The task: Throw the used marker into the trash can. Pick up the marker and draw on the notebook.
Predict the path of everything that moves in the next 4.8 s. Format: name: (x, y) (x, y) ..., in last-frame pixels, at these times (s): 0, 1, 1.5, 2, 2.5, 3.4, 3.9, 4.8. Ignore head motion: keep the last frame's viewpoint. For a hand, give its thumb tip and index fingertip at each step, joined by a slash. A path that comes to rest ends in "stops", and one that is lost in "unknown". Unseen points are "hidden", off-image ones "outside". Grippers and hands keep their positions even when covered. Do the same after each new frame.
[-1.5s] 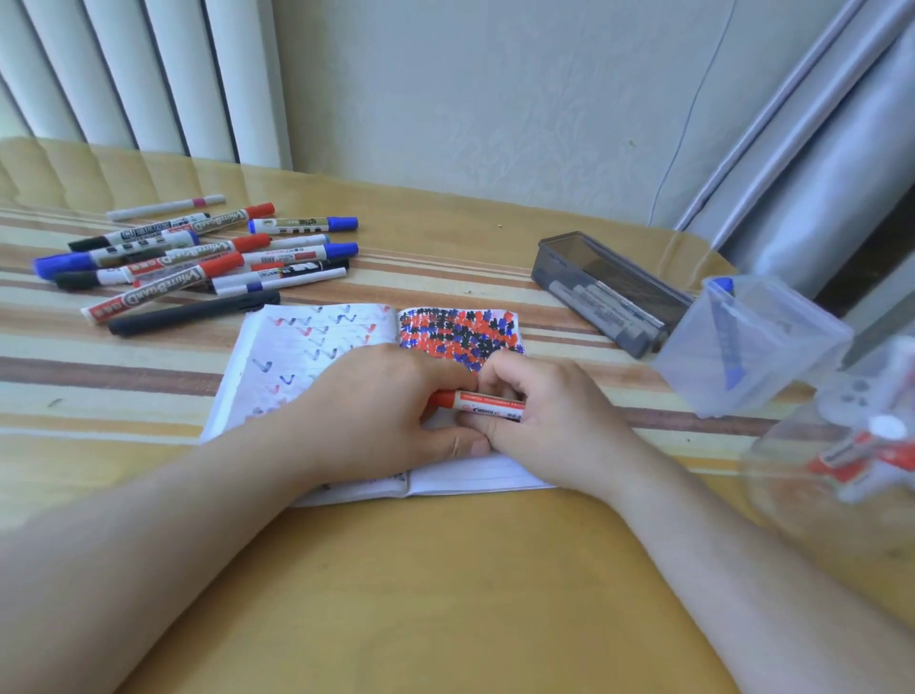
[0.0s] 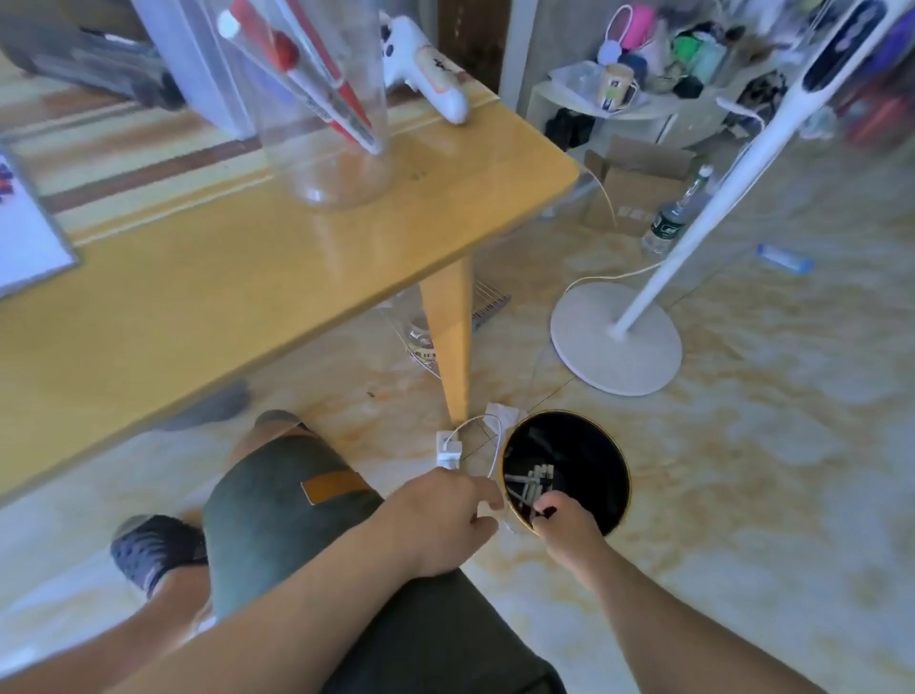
left hand: (495, 512)/(505, 501) outside outside outside outside outside outside outside
right hand: (538, 518)/(532, 506) outside outside outside outside outside outside outside

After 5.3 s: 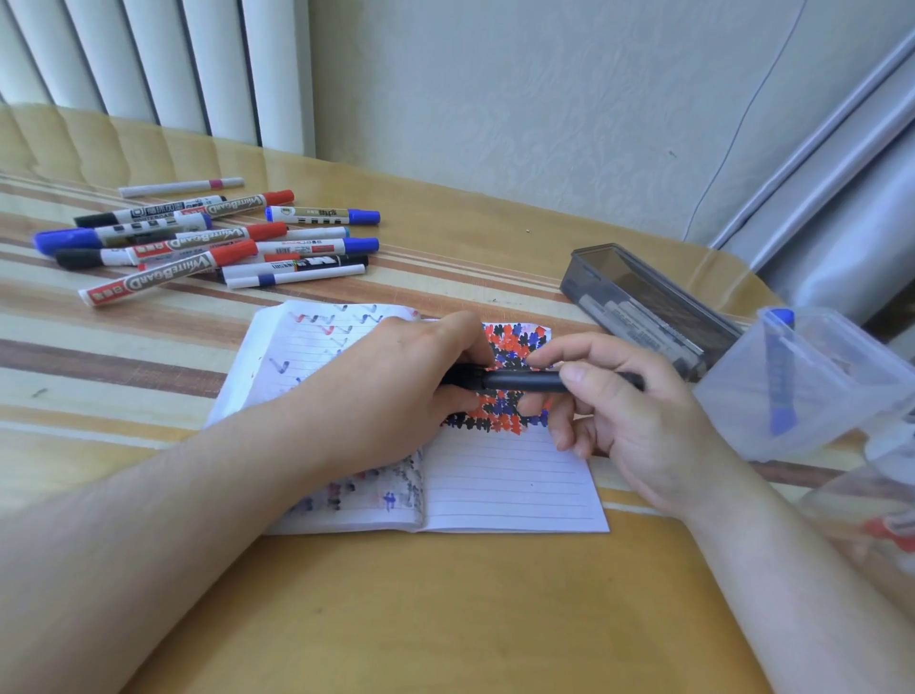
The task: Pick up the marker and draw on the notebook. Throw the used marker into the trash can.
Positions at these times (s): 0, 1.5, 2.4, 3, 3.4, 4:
all-black marker: (543, 381) outside hidden hidden hidden hidden
red-capped white marker with barcode: (212, 238) (212, 238) (212, 238) (212, 238) (203, 244) (188, 255)
left hand: (473, 392)/(486, 357) outside outside outside (202, 259)/(215, 236) (185, 222)/(208, 153)
right hand: (564, 371)/(531, 369) outside outside outside (442, 360)/(429, 321) (447, 364)/(435, 335)

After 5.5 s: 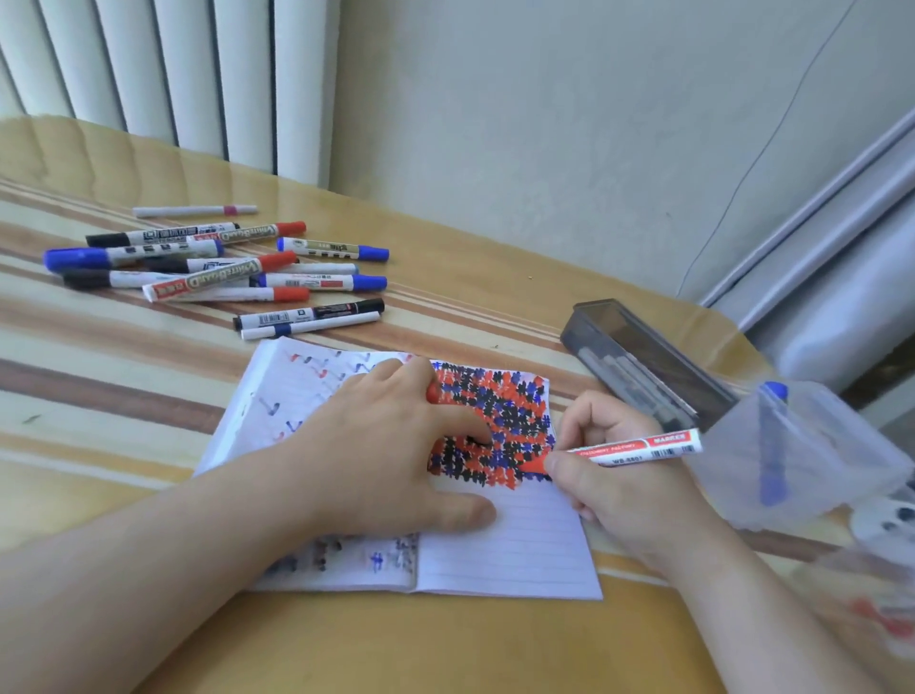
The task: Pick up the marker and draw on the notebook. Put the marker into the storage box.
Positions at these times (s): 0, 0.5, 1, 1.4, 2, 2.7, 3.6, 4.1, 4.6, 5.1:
red-capped white marker with barcode: (612, 454) (608, 458) (616, 456) (617, 452) (592, 433) (516, 445) outside outside stops
left hand: (499, 508)/(498, 416) (499, 507)/(495, 420) (501, 507)/(496, 419) (502, 508)/(496, 421) (460, 433)/(461, 384) (497, 435)/(499, 425) (510, 577)/(537, 537) (492, 565)/(514, 540) (315, 318)/(351, 295) (287, 324)/(302, 301)
right hand: (547, 463)/(564, 459) (544, 471)/(568, 474) (550, 469)/(574, 474) (545, 460)/(577, 471) (599, 431)/(550, 418) (519, 454)/(521, 443) outside outside (449, 438)/(447, 417) (476, 405)/(471, 420)

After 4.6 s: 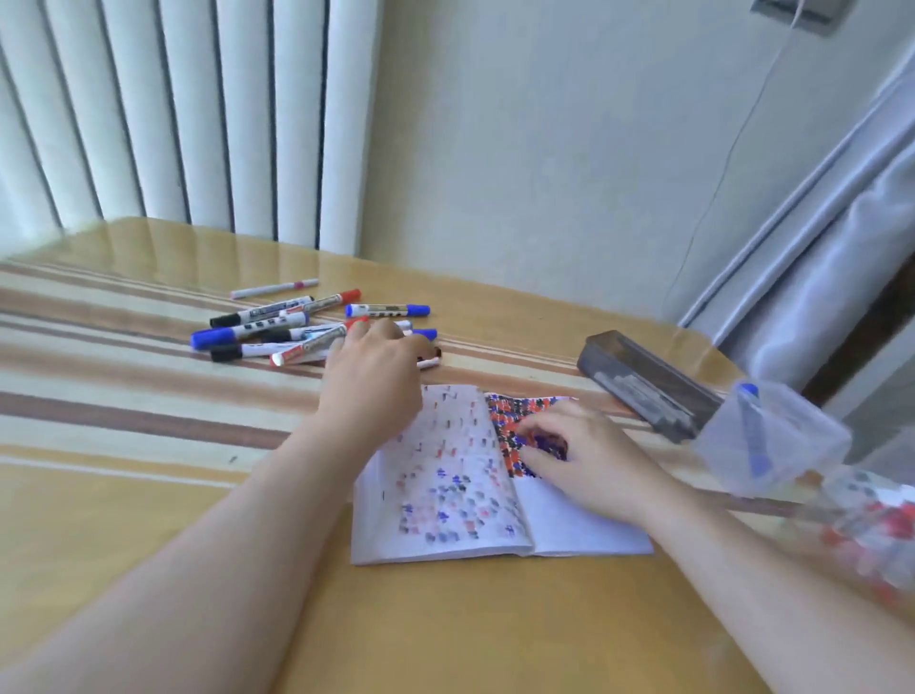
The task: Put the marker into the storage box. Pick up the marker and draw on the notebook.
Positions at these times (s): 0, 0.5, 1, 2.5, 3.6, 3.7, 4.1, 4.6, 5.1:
black-and-white marker: (391, 364) (396, 365) (571, 439) (674, 448) (661, 452) (663, 450) (663, 448) (652, 442) (591, 443)
left hand: (407, 368)/(429, 348) (376, 374)/(380, 355) (575, 419)/(567, 440) (563, 507)/(556, 443) (566, 504)/(556, 443) (566, 506)/(556, 444) (566, 505)/(558, 442) (530, 438)/(526, 425) (546, 448)/(544, 434)
right hand: (521, 448)/(514, 434) (539, 421)/(535, 433) (536, 434)/(537, 428) (611, 457)/(636, 459) (599, 458)/(626, 472) (603, 456)/(628, 469) (601, 455)/(626, 468) (636, 436)/(611, 428) (627, 435)/(591, 425)

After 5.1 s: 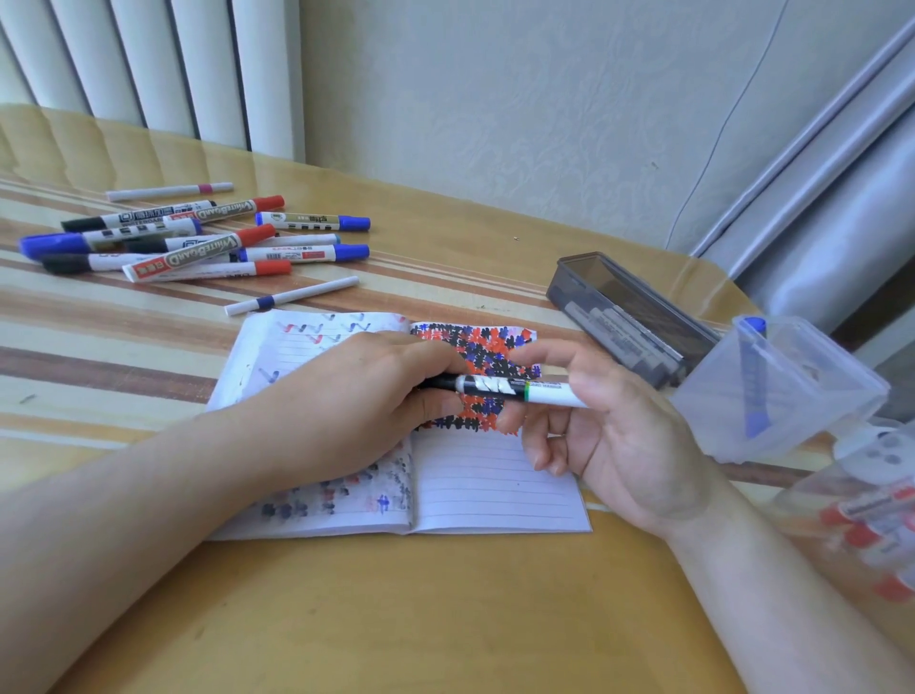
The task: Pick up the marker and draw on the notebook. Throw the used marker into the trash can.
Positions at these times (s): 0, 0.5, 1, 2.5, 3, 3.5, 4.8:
black-and-white marker: (522, 389) (507, 402) outside hidden hidden hidden hidden
thin white marker with blue band: (292, 295) (292, 295) hidden (303, 290) (453, 313) (565, 353) (592, 416)
left hand: (459, 394)/(464, 377) (523, 445)/(500, 393) outside (280, 286)/(300, 276) (411, 333)/(420, 335) (477, 403)/(479, 337) (473, 457)/(479, 387)
right hand: (563, 381)/(517, 366) (504, 408)/(537, 413) outside (455, 380)/(456, 385) (428, 365)/(427, 309) (528, 302)/(478, 314) (535, 428)/(555, 434)

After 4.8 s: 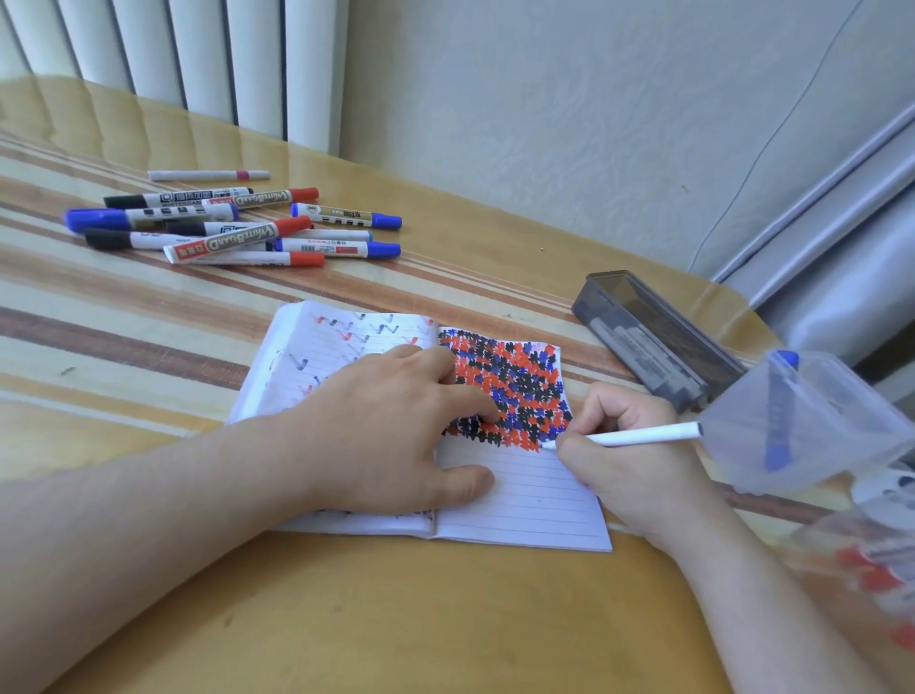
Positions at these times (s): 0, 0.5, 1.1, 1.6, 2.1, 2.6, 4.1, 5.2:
thin white marker with blue band: (622, 436) (629, 429) (581, 414) (516, 422) (543, 422) (536, 418) hidden hidden
left hand: (501, 467)/(508, 397) (488, 449)/(505, 399) (474, 429)/(479, 343) (478, 434)/(489, 359) (507, 405)/(519, 400) (513, 417)/(519, 402) outside outside
right hand: (560, 442)/(581, 450) (564, 434)/(584, 446) (636, 411)/(549, 394) (568, 422)/(523, 410) (535, 434)/(533, 403) (532, 426)/(534, 405) outside outside

